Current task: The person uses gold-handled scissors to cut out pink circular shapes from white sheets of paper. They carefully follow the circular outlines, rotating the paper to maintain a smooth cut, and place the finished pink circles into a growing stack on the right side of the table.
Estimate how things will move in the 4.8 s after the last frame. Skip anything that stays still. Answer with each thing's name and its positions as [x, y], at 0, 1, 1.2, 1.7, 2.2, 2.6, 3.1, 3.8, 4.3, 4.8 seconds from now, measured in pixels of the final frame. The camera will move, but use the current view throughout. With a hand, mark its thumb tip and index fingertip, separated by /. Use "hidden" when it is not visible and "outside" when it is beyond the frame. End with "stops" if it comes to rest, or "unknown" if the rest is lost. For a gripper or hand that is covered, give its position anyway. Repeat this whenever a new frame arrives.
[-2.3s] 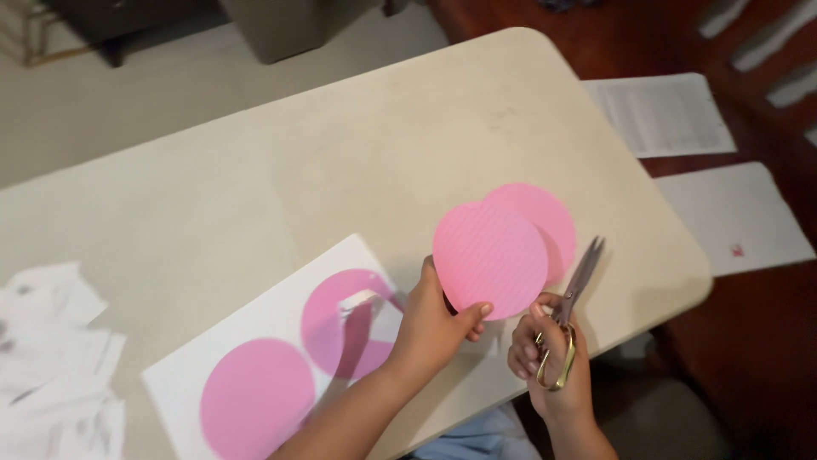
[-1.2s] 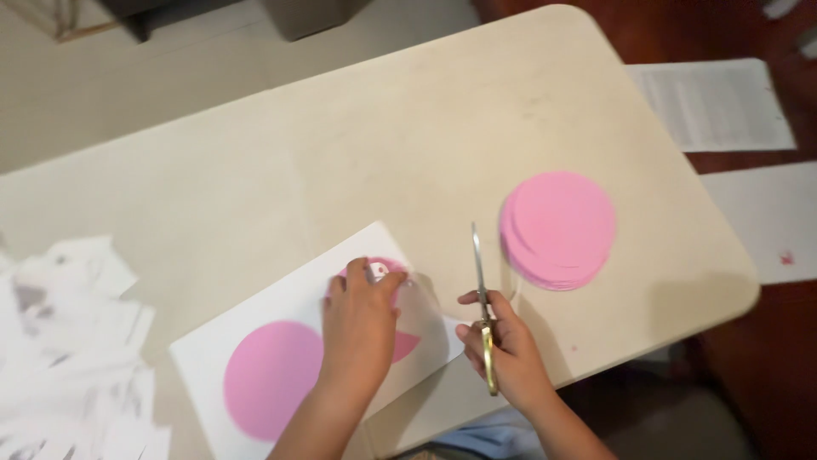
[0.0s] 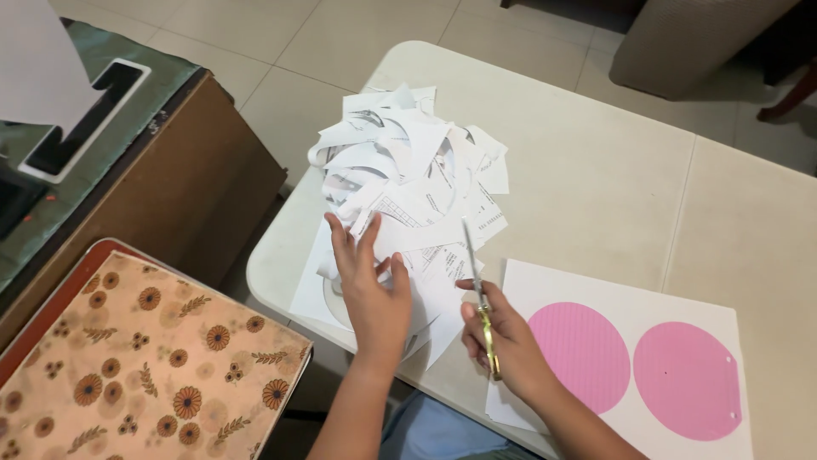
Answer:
gold-handled scissors: [483, 307] [488, 284] [498, 286] [563, 372] [586, 402] [584, 414] [576, 401] [575, 396] [569, 388] [567, 389]
white paper scrap: [411, 236] [327, 235] stops
white sheet with pink circle print: [628, 365] [538, 313] [532, 310] [510, 278] [559, 277] [576, 301] [576, 300] [571, 317] [565, 326] [560, 330]
left hand: [397, 258]/[378, 218] [437, 274]/[419, 268] [440, 310]/[422, 298] [415, 283]/[399, 265] [440, 291]/[426, 278] [454, 300]/[441, 282] [457, 304]/[442, 285] [455, 309]/[442, 288] [453, 315]/[444, 294] [451, 316]/[442, 297]
right hand: [463, 304]/[455, 288] [472, 281]/[462, 280] [486, 284]/[474, 281] [559, 378]/[536, 382] [582, 412]/[565, 429] [571, 417]/[560, 439] [562, 401]/[555, 427] [561, 395]/[549, 415] [549, 393]/[537, 397] [551, 394]/[540, 401]

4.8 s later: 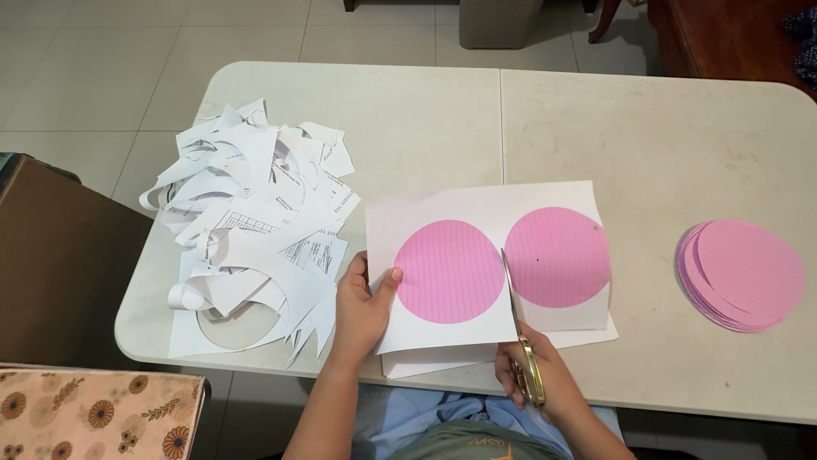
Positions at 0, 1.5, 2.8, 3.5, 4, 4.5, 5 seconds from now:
gold-handled scissors: [518, 328] [515, 331] [515, 317] [516, 313] [516, 302] [527, 297] [555, 311]
white sheet with pink circle print: [493, 266] [487, 266] [487, 269] [443, 293] [434, 300] [447, 301] [463, 261]
half sheet with hole-punched pink circle: hidden hidden hidden [550, 299] [557, 318] stops
left hand: [399, 269]/[392, 256] [391, 266]/[383, 251] [394, 267]/[388, 251] [397, 281]/[393, 257] [400, 285]/[397, 262] [393, 270]/[387, 237] [457, 314]/[454, 302]
right hand: [503, 334]/[497, 345] [502, 339]/[489, 342] [501, 319]/[491, 329] [501, 313]/[495, 326] [507, 302]/[491, 314] [498, 301]/[501, 299] [521, 309]/[527, 301]

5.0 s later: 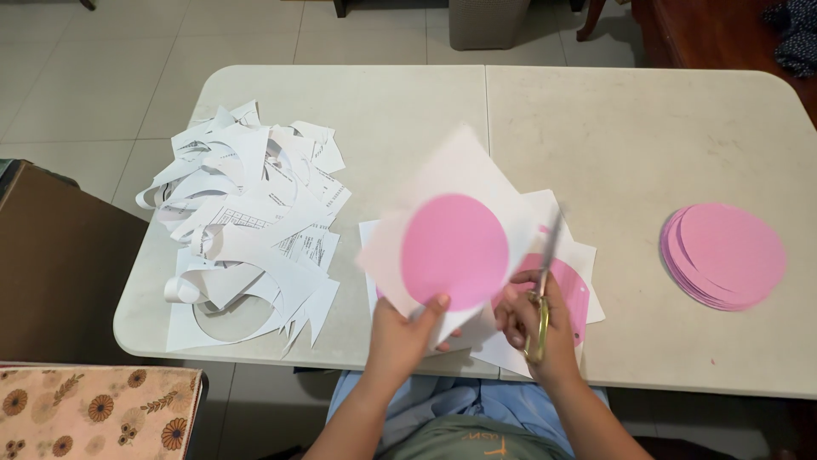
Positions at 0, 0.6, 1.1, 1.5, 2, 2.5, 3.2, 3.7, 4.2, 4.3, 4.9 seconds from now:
gold-handled scissors: [543, 291] [506, 316] [506, 314] [504, 313] [502, 310] [498, 306] [499, 306] [494, 309] [499, 304] stops
white sheet with pink circle print: [452, 245] [429, 232] [433, 238] [427, 237] stops
left hand: [446, 295]/[444, 285] [455, 293]/[440, 279] [463, 297]/[458, 288] [459, 300]/[461, 295] [456, 296]/[460, 291] [451, 296]/[445, 283] [450, 296]/[443, 287] [436, 283]/[437, 284] [442, 289]/[443, 295] [442, 289]/[444, 295] [438, 288]/[434, 291]
right hand: [509, 291]/[516, 284] [483, 324]/[477, 325] [484, 325]/[480, 314] [483, 323]/[483, 322] [480, 322]/[481, 319] [476, 314]/[483, 318] [476, 313]/[487, 319] [469, 314]/[482, 321] [474, 309]/[485, 314] stops

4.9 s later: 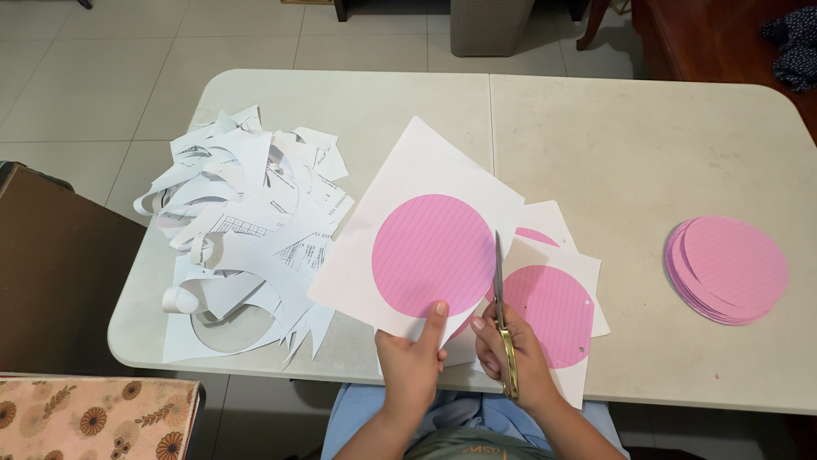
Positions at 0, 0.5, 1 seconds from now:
left hand: [440, 302]/[435, 304] [492, 363]/[476, 310] [445, 285]/[451, 281]
right hand: [477, 319]/[486, 331] [470, 326]/[475, 330] [467, 335]/[484, 343]

